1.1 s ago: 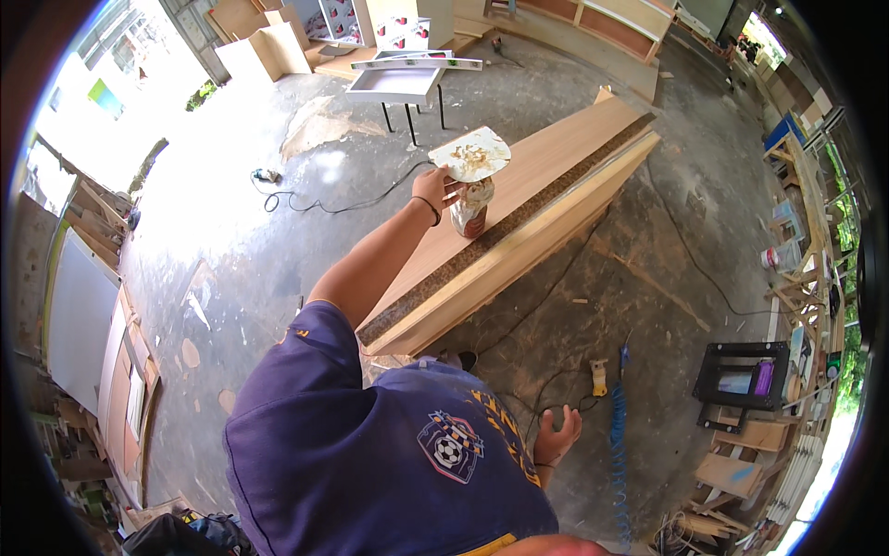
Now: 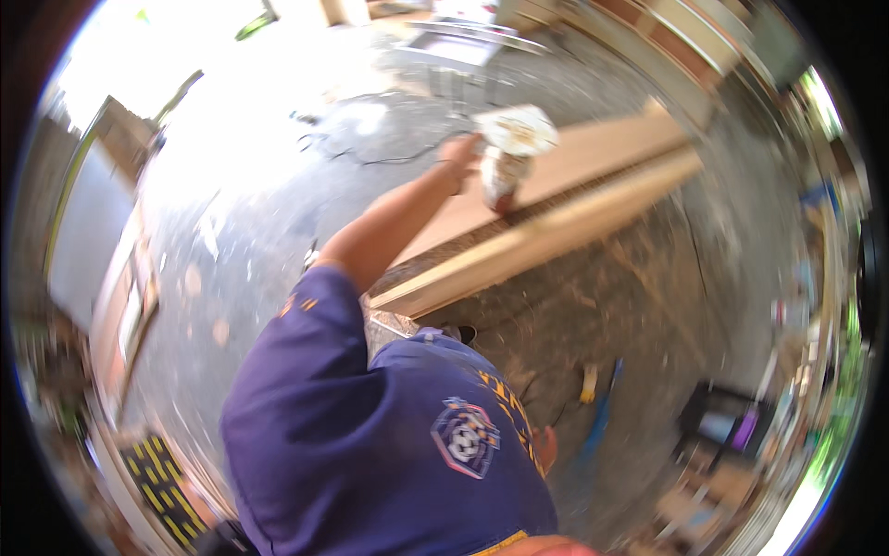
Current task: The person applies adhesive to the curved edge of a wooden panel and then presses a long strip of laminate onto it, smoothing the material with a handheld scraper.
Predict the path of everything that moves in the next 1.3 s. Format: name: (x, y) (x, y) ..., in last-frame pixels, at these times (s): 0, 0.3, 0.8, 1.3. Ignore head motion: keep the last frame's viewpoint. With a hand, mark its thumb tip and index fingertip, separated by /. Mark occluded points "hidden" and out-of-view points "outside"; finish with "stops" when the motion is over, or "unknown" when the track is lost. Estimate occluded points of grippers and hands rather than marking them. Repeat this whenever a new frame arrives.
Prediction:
left hand: (478, 135)/(474, 139) (443, 233)/(432, 229) (422, 305)/(417, 298) (427, 299)/(419, 291)
right hand: (531, 429)/(545, 426) (513, 435)/(525, 434) (491, 439)/(500, 443) (483, 444)/(490, 448)

